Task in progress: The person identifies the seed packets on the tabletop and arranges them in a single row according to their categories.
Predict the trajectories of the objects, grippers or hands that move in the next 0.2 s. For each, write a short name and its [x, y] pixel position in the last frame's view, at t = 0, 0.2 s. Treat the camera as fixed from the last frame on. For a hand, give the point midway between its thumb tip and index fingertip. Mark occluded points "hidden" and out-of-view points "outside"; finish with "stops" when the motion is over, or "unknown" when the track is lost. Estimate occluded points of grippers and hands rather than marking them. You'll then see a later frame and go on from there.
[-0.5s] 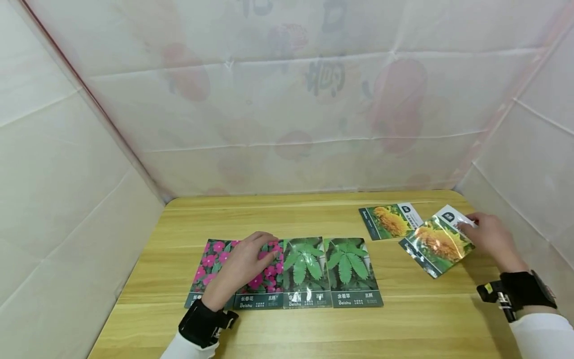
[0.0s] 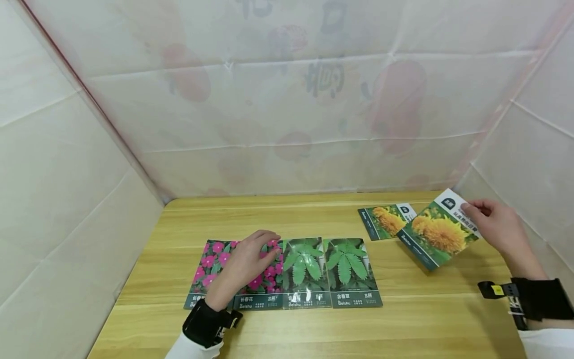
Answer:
yellow sunflower seed packet: [440, 230] [426, 225]
right hand: [465, 206] [454, 202]

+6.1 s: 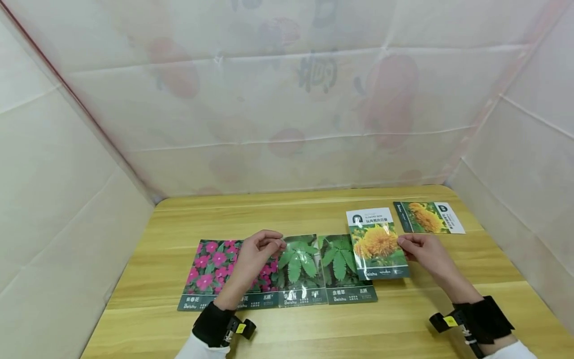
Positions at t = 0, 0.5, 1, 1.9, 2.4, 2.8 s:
yellow sunflower seed packet: [377, 243] [393, 260] stops
yellow sunflower seed packet: [429, 217] [429, 217] [429, 217] [429, 217] [429, 215] [421, 201]
left hand: [276, 242] [261, 240] [260, 241] [261, 242] [263, 241] [272, 234]
right hand: [396, 243] [412, 257] [423, 256] [405, 225] [408, 222] [420, 211]

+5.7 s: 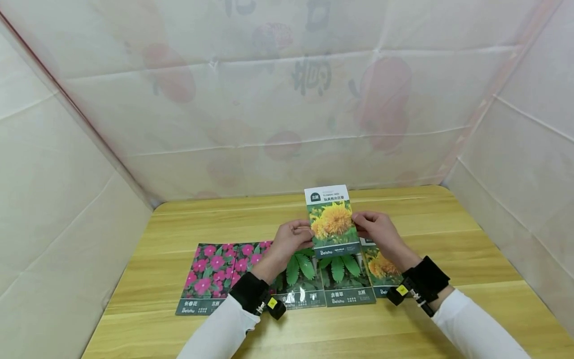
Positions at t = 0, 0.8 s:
yellow sunflower seed packet: [332, 221] [358, 220]
right hand: [349, 217] [376, 216]

